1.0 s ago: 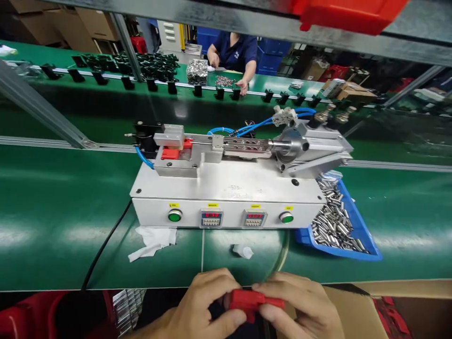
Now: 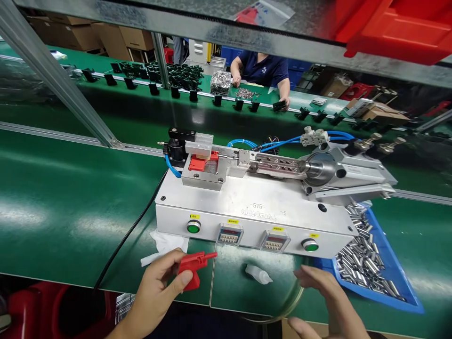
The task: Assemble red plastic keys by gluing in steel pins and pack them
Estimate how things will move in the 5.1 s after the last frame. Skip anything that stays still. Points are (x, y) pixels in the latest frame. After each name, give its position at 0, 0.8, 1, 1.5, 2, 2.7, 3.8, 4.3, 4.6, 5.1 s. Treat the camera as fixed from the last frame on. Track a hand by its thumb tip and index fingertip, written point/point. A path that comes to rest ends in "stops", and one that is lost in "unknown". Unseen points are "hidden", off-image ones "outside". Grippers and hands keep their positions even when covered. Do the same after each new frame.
red plastic key body: (193, 267) (205, 271) (208, 274) (206, 278) (206, 279) (206, 281) (185, 287) (193, 281) (198, 277) (205, 271)
white glue bottle: (258, 274) (273, 283) (274, 271) (272, 267) (271, 265) (268, 272) (255, 276) (260, 274) stops
left hand: (193, 267)/(196, 269) (204, 269)/(206, 273) (206, 270)/(207, 275) (206, 271)/(195, 287) (206, 272)/(194, 288) (205, 275)/(194, 289) (191, 279)/(183, 283) unknown

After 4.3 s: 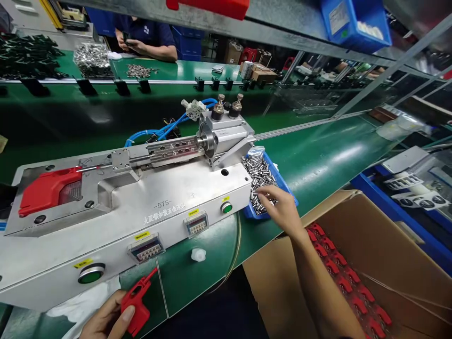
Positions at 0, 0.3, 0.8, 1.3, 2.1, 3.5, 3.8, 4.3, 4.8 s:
red plastic key body: (47, 190) (47, 190) (47, 190) (47, 190) (49, 172) (167, 191) (163, 191) stops
red plastic key body: (135, 302) (139, 295) (145, 284) (145, 283) (143, 282) (57, 162) (62, 169) (52, 183) (52, 183)
steel pin: hidden hidden (187, 182) (80, 150) hidden hidden hidden hidden hidden
right hand: (258, 194)/(252, 193) (248, 182)/(252, 184) (187, 179)/(186, 174) (86, 153)/(68, 151) (49, 160)/(55, 171) (168, 184)/(164, 186) (163, 183)/(159, 185) (229, 193)/(228, 196) (223, 198)/(227, 197)

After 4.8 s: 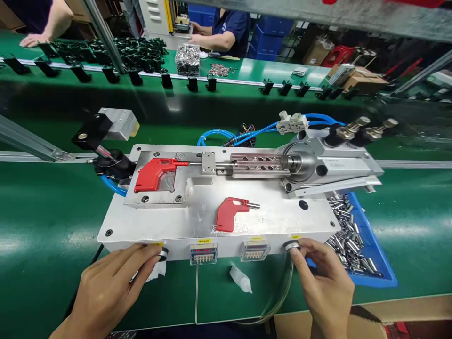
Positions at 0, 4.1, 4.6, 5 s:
red plastic key body: hidden hidden (139, 276) (139, 285)

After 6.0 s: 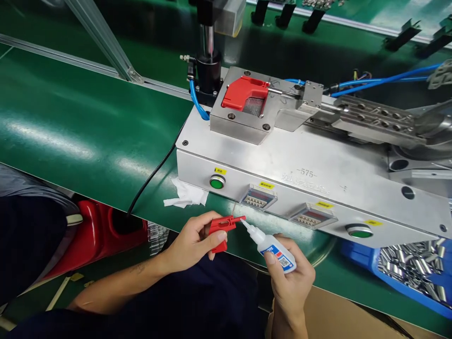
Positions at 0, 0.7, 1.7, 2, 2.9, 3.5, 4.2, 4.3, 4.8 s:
red plastic key body: (243, 92) (243, 92) (243, 92) (243, 92) (243, 92) (243, 92) (264, 50) outside (328, 175)
red plastic key body: (221, 231) (221, 231) (206, 225) (210, 227) (217, 223) (220, 220) (220, 221) (220, 220) (257, 76)
steel pin: hidden hidden hidden hidden (439, 215) (293, 83) hidden hidden hidden
left hand: (229, 230)/(228, 232) (229, 231)/(227, 232) (215, 225)/(209, 223) (220, 227)/(214, 223) (220, 223)/(220, 224) (220, 221)/(218, 225) (222, 220)/(221, 225) (221, 220)/(221, 225) (257, 63)/(278, 53)
right hand: (265, 243)/(263, 247) (264, 244)/(262, 248) (344, 288)/(339, 270) (415, 274)/(393, 266) (408, 203)/(396, 195) (301, 84)/(283, 83) (291, 37)/(277, 46) (339, 3)/(324, 5) (352, 176)/(339, 168)

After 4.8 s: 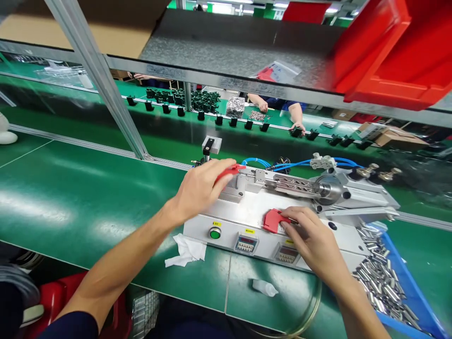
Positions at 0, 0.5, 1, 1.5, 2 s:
red plastic key body: (228, 173) (233, 173) (227, 178) (220, 180) (220, 180)
left hand: (228, 176)/(235, 171) (231, 168)/(235, 170) (225, 183)/(220, 193) (223, 239)/(217, 235) (244, 240)/(247, 239)
right hand: (283, 220)/(277, 216) (287, 220)/(282, 218) (302, 230)/(299, 224) (325, 265)/(321, 259) (316, 261)/(322, 257)

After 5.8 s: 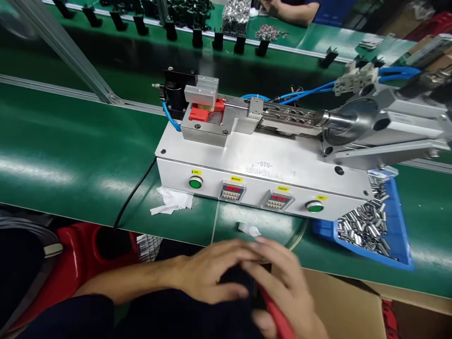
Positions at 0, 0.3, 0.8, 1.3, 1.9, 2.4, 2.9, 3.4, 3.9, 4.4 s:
red plastic key body: (278, 315) (220, 246) (205, 220) (204, 220) (205, 221) (206, 237) (207, 234) (207, 230) (207, 231) (213, 233)
steel pin: hidden hidden hidden hidden hidden hidden hidden hidden (379, 223) outside
left hand: (249, 290)/(261, 265) (216, 249)/(218, 249) (207, 222)/(209, 222) (206, 224)/(206, 224) (206, 227)/(205, 227) (207, 238)/(206, 231) unknown
right hand: (263, 312)/(248, 262) (255, 266)/(277, 242) (237, 231)/(238, 225) (232, 226)/(232, 226) (235, 226)/(234, 226) (245, 234)/(242, 221) (357, 239)/(341, 233) (361, 226)/(345, 220) (372, 215)/(370, 224) outside

